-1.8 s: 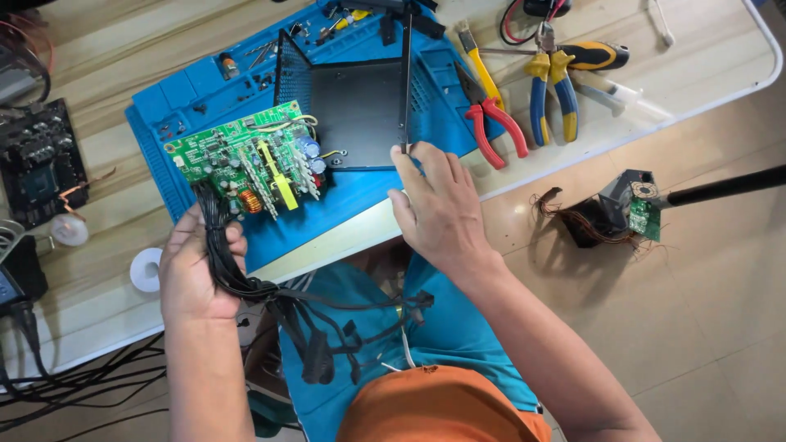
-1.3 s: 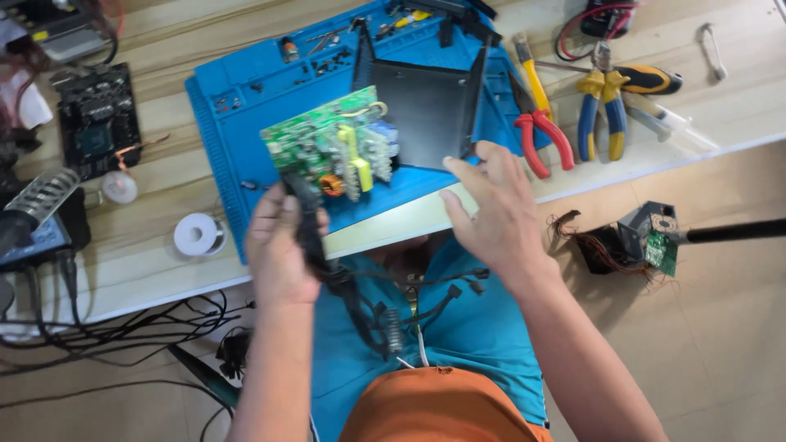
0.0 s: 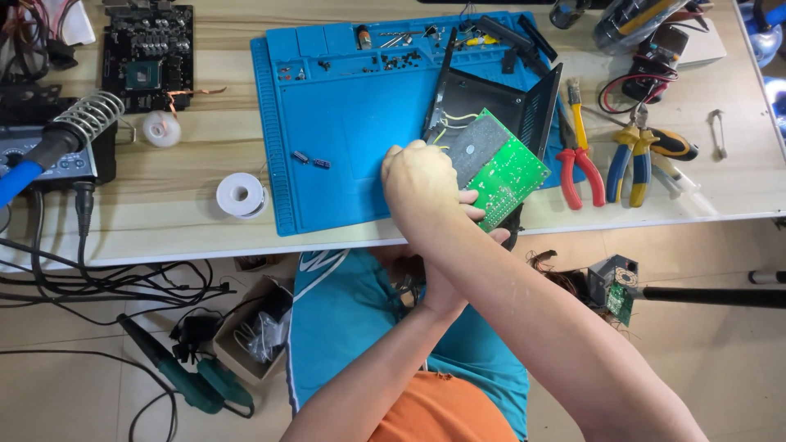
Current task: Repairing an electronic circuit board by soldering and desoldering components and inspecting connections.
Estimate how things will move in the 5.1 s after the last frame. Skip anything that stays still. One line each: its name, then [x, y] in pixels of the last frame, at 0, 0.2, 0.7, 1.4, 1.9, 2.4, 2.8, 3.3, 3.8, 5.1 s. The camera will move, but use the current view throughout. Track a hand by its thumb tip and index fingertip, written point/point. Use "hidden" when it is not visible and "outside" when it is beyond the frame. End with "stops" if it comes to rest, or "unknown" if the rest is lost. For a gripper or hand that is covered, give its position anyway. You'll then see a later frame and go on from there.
green circuit board with black cable bundle: [489, 168] [490, 171] [435, 158] [413, 151] [417, 150] [424, 153] [427, 154] [429, 154] [428, 155] [419, 159]
small green capacitor: hidden hidden [485, 247] [457, 206] [454, 205] [437, 200] [441, 205] [445, 210] [431, 214] [436, 205]
left hand: [481, 214]/[474, 206] [479, 216]/[468, 203] [399, 200]/[399, 184] [373, 198]/[379, 190] [377, 198]/[383, 192] [413, 215]/[378, 203] [398, 208]/[390, 204] [403, 220]/[407, 202] [414, 215]/[415, 207] [414, 226]/[377, 198]
right hand: [406, 156]/[409, 164] [392, 181]/[389, 180] [488, 250]/[483, 237] [461, 214]/[464, 197] [460, 213]/[461, 196] [449, 203]/[445, 196] [448, 209]/[450, 201] [450, 214]/[452, 204] [445, 214]/[448, 203] [443, 203]/[441, 196]

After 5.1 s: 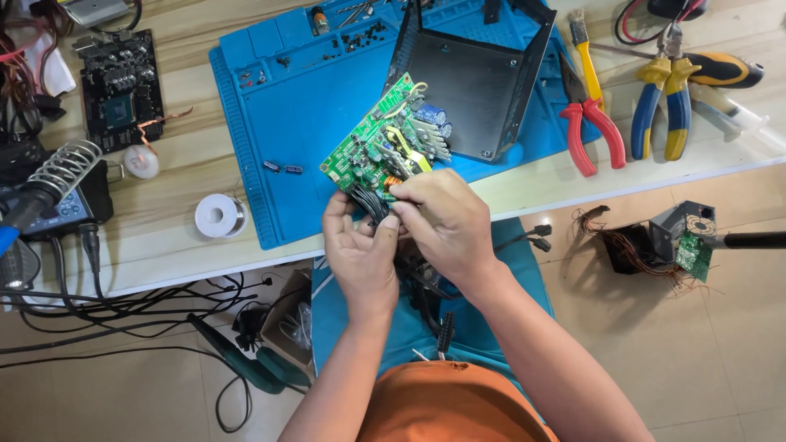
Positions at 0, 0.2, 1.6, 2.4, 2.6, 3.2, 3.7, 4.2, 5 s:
left hand: [390, 218]/[347, 194] [389, 216]/[352, 188] [391, 218]/[367, 187] [399, 223]/[367, 190] stops

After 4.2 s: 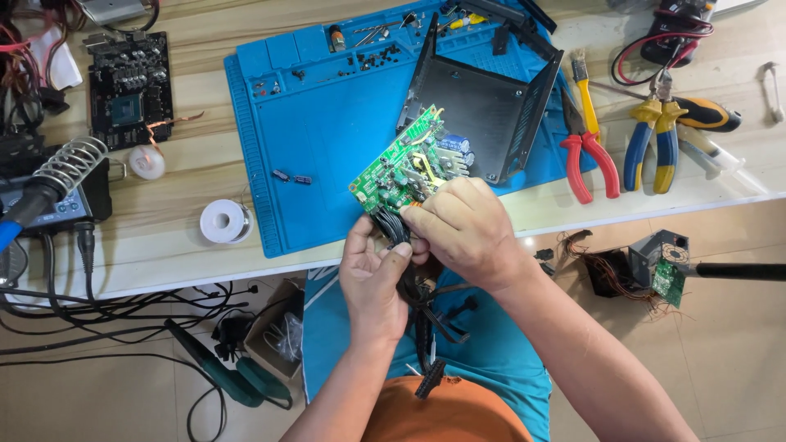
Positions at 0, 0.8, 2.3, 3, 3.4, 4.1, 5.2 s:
small green capacitor: hidden hidden [411, 212] [427, 223] [445, 217] [438, 228] [421, 248]
left hand: [408, 247]/[377, 213] [408, 244]/[378, 208] [411, 244]/[380, 207] [420, 258]/[357, 212] [409, 257]/[372, 216] [410, 253]/[370, 213] [410, 257]/[410, 241]
right hand: [406, 222]/[409, 212] [407, 210]/[407, 200] [420, 208]/[419, 204] [434, 227]/[437, 219] [449, 220]/[454, 209] [448, 228]/[450, 222] [426, 249]/[428, 245]

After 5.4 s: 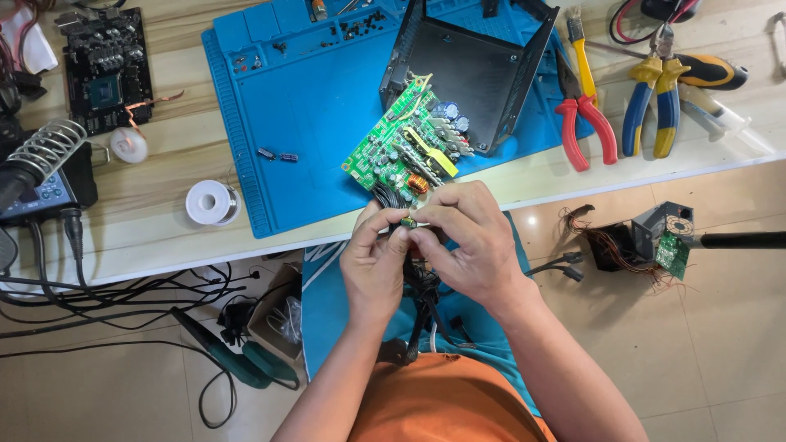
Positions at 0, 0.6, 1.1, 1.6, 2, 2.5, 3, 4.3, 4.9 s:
small green capacitor: [409, 222] [409, 220] [415, 201] [407, 197] [409, 199] [411, 196] hidden hidden hidden
left hand: [400, 231]/[398, 216] [402, 230]/[401, 215] [404, 228]/[398, 211] [404, 226]/[354, 188] [401, 230]/[364, 195] [401, 231]/[363, 196] [405, 229]/[365, 193] [413, 236]/[366, 197] [421, 241]/[371, 201]
right hand: [411, 222]/[414, 217] [413, 220]/[414, 218] [418, 199]/[422, 198] [415, 191]/[413, 190] [415, 197]/[415, 194] [417, 193]/[419, 190] [402, 185]/[407, 182] [400, 184]/[403, 182] [406, 188]/[406, 187]

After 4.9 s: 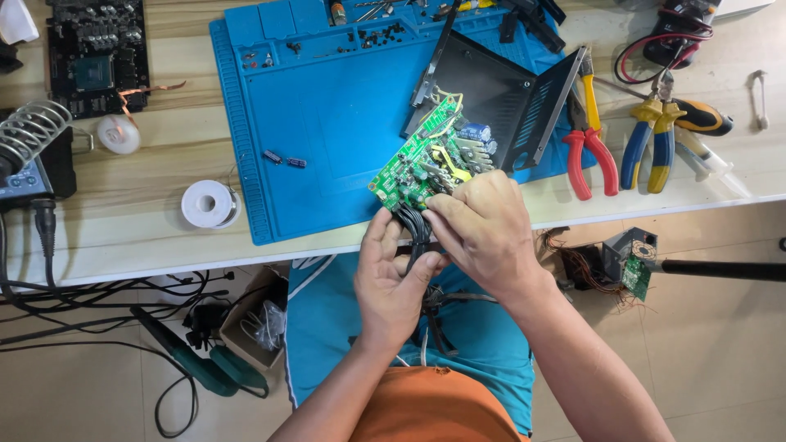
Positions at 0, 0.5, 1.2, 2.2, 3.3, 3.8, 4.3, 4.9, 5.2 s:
left hand: [432, 259]/[383, 214] [427, 257]/[381, 213] [431, 261]/[385, 217] [436, 266]/[387, 221] [440, 268]/[389, 221] [437, 266]/[387, 220] [434, 266]/[386, 220] [432, 261]/[383, 215] [412, 246]/[362, 206]
right hand: [429, 206]/[428, 206] [434, 209]/[433, 210] [439, 208]/[440, 211] [439, 205]/[442, 212] [430, 204]/[439, 207] [424, 208]/[435, 213] [428, 206]/[436, 209] [425, 210]/[432, 207] [469, 227]/[470, 225]

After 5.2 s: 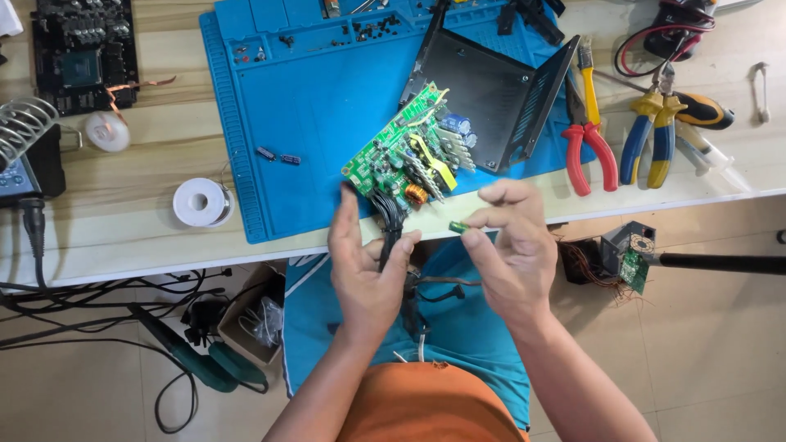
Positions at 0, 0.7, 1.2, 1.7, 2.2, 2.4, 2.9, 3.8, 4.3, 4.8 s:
small green capacitor: [458, 227] [434, 248] [433, 248] [430, 249] [428, 247] [428, 248] [431, 244] [434, 222] hidden hidden
left hand: [407, 243]/[356, 204] [418, 251]/[415, 243] [421, 251]/[418, 243] [414, 250]/[413, 244] [416, 254]/[409, 238] [414, 252]/[412, 242] [413, 252]/[391, 234] [394, 236]/[359, 202] [391, 239]/[348, 205] [399, 255]/[366, 222]
right hand: [465, 225]/[466, 223] [442, 247]/[442, 247] [438, 249]/[441, 244] [434, 250]/[436, 245] [435, 246]/[436, 243] [433, 247]/[436, 244] [436, 243]/[440, 240] [437, 224]/[444, 220] [406, 172]/[413, 168] [412, 179]/[423, 170]

